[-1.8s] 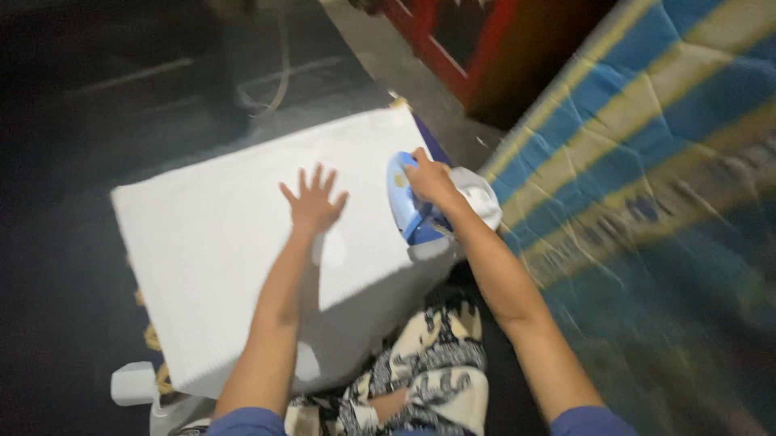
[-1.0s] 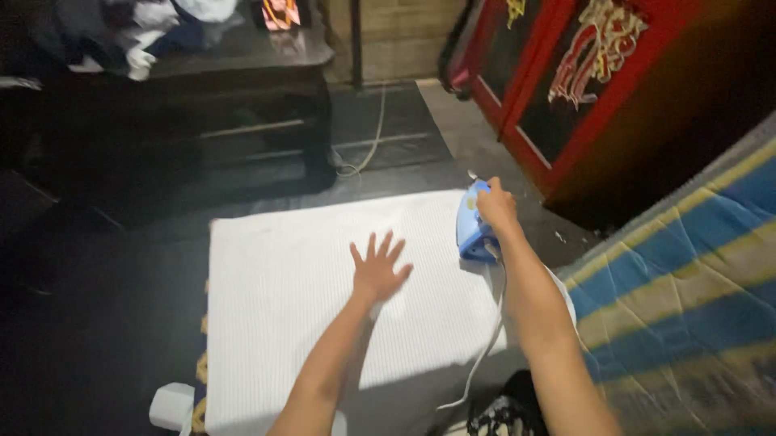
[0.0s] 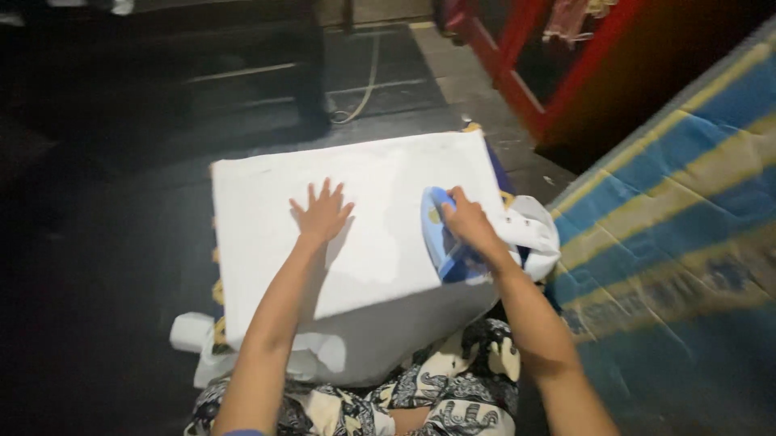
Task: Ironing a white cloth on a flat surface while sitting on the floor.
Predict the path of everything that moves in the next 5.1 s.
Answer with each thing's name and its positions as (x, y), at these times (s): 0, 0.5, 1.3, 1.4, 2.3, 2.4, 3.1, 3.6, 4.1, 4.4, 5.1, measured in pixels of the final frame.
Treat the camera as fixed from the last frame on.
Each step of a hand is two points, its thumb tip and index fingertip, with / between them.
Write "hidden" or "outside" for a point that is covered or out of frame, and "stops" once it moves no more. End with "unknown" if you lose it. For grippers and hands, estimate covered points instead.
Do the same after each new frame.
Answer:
blue clothes iron: (451, 235) (405, 156) (436, 243) (431, 234) (394, 196) (406, 223) (369, 171) (374, 177) (433, 238) (384, 209) (354, 197)
left hand: (352, 207)/(340, 184) (278, 218)/(265, 197) (279, 221)/(265, 200) (277, 220)/(263, 199) (276, 220)/(263, 200) (279, 220)/(266, 200) (281, 214)/(266, 193) (282, 218)/(269, 197) (280, 217)/(264, 196) (278, 220)/(263, 198) (279, 225)/(264, 203)
right hand: (445, 205)/(450, 193) (404, 123)/(411, 114) (434, 213)/(438, 200) (428, 205)/(433, 192) (391, 165)/(395, 156) (402, 193)/(405, 182) (361, 140)/(364, 130) (365, 148)/(369, 136) (429, 216)/(428, 201) (375, 183)/(375, 171) (341, 170)/(342, 159)

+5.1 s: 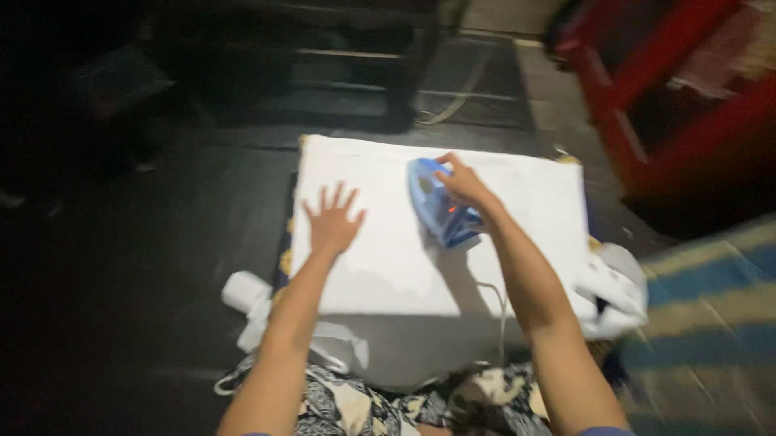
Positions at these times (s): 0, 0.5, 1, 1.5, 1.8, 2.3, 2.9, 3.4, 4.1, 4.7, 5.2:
blue clothes iron: (440, 203) (507, 273) (423, 181) (424, 210) (491, 274) (467, 242) (405, 180) (491, 282) (363, 167) (379, 202) (431, 262)
left hand: (364, 213)/(354, 189) (371, 207)/(360, 183) (366, 203)/(357, 178) (365, 207)/(356, 183) (370, 207)/(360, 183) (367, 203)/(357, 179) (349, 205)/(341, 181) (352, 206)/(343, 183) (324, 202)/(317, 181) (326, 200)/(320, 180) (324, 197)/(314, 176)
right hand: (436, 173)/(439, 162) (508, 252)/(507, 235) (417, 152)/(422, 141) (418, 177)/(423, 166) (489, 251)/(490, 235) (464, 217)/(466, 203) (399, 149)/(404, 137) (494, 263)/(493, 244) (349, 137)/(354, 126) (372, 176)/(375, 164) (426, 240)/(427, 225)

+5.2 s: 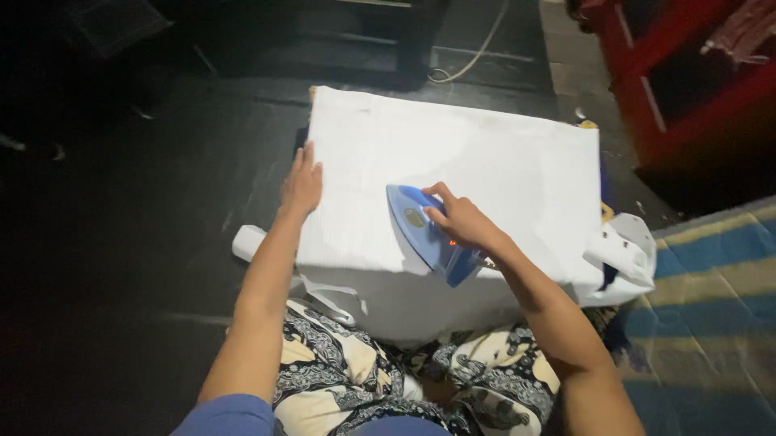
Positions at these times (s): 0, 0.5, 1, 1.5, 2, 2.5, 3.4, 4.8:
blue clothes iron: (430, 233) (352, 135) (358, 138) (429, 234) (365, 145) (353, 135) (482, 217) (575, 203)
left hand: (319, 164)/(308, 141) (318, 168)/(301, 144) (322, 171)/(304, 146) (327, 171)/(314, 149) (316, 167)/(297, 144) (320, 173)/(303, 151) (407, 179)/(403, 153) (480, 187)/(476, 159)
right hand: (426, 210)/(427, 194) (333, 100)/(338, 86) (342, 105)/(348, 89) (425, 212)/(426, 194) (351, 113)/(354, 99) (337, 101)/(343, 85) (483, 188)/(487, 175) (585, 168)/(593, 157)

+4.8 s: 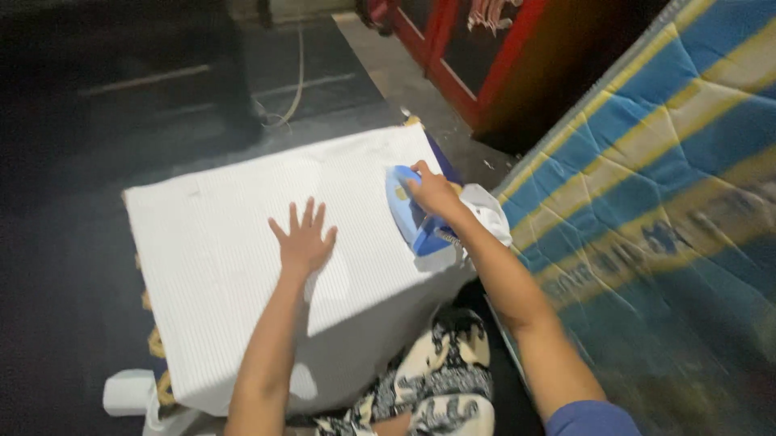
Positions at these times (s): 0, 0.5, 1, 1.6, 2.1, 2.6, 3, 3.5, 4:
blue clothes iron: (416, 212) (405, 153) (438, 247) (424, 157) (411, 201) (404, 259) (322, 188) (331, 210) (396, 276)
left hand: (333, 230)/(319, 204) (333, 230)/(317, 205) (336, 235)/(321, 208) (341, 225)/(324, 200) (337, 227)/(320, 204) (318, 234)/(303, 210) (173, 285)/(147, 264) (180, 283)/(155, 262) (187, 277)/(161, 255)
right hand: (408, 181)/(412, 167) (404, 123)/(412, 115) (438, 213)/(446, 200) (424, 126)/(431, 118) (407, 168)/(416, 157) (395, 235)/(399, 218) (305, 158)/(311, 143) (316, 187)/(319, 168) (385, 262)/(383, 239)

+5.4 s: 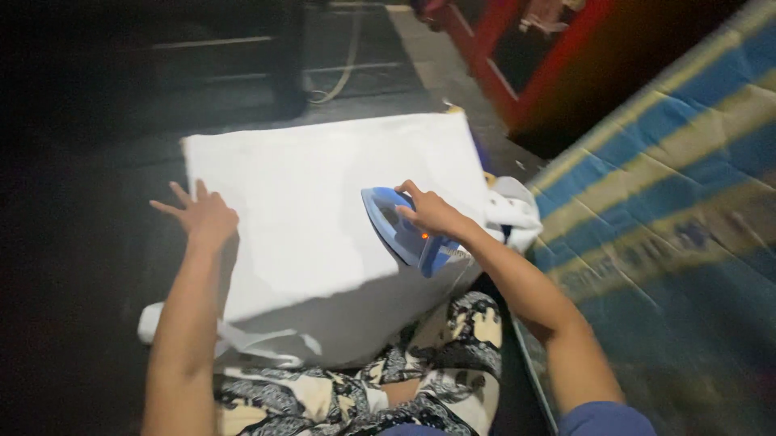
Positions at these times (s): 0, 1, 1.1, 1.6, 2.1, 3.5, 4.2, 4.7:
blue clothes iron: (407, 229) (453, 140) (455, 155) (444, 241) (366, 242) (367, 242) (313, 188) (390, 258)
left hand: (228, 211)/(213, 190) (309, 186)/(293, 165) (312, 187)/(296, 166) (354, 243)/(345, 217) (235, 246)/(227, 227) (253, 228)/(237, 203) (250, 227)/(232, 201) (252, 220)/(234, 194)
right hand: (398, 208)/(398, 190) (454, 112)/(463, 99) (456, 125)/(466, 113) (437, 217)/(446, 200) (352, 219)/(357, 204) (355, 218)/(362, 200) (297, 170)/(306, 140) (384, 239)/(387, 221)

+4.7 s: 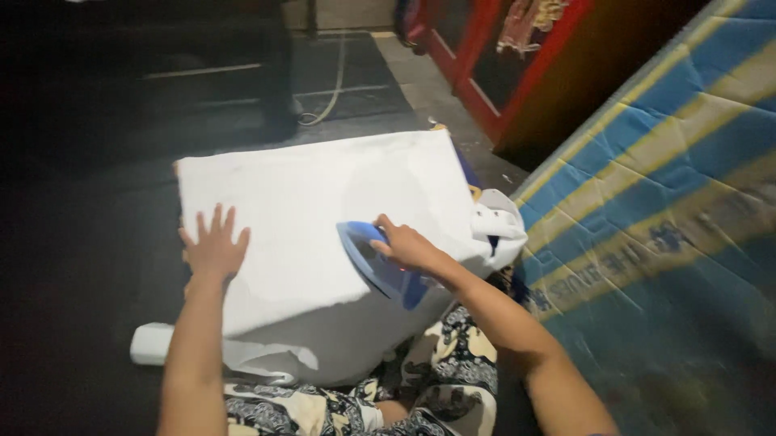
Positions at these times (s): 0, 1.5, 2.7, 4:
blue clothes iron: (381, 262) (394, 261) (332, 240) (290, 187)
right hand: (374, 243)/(377, 226) (386, 243)/(388, 228) (320, 218)/(323, 201) (275, 161)/(279, 143)

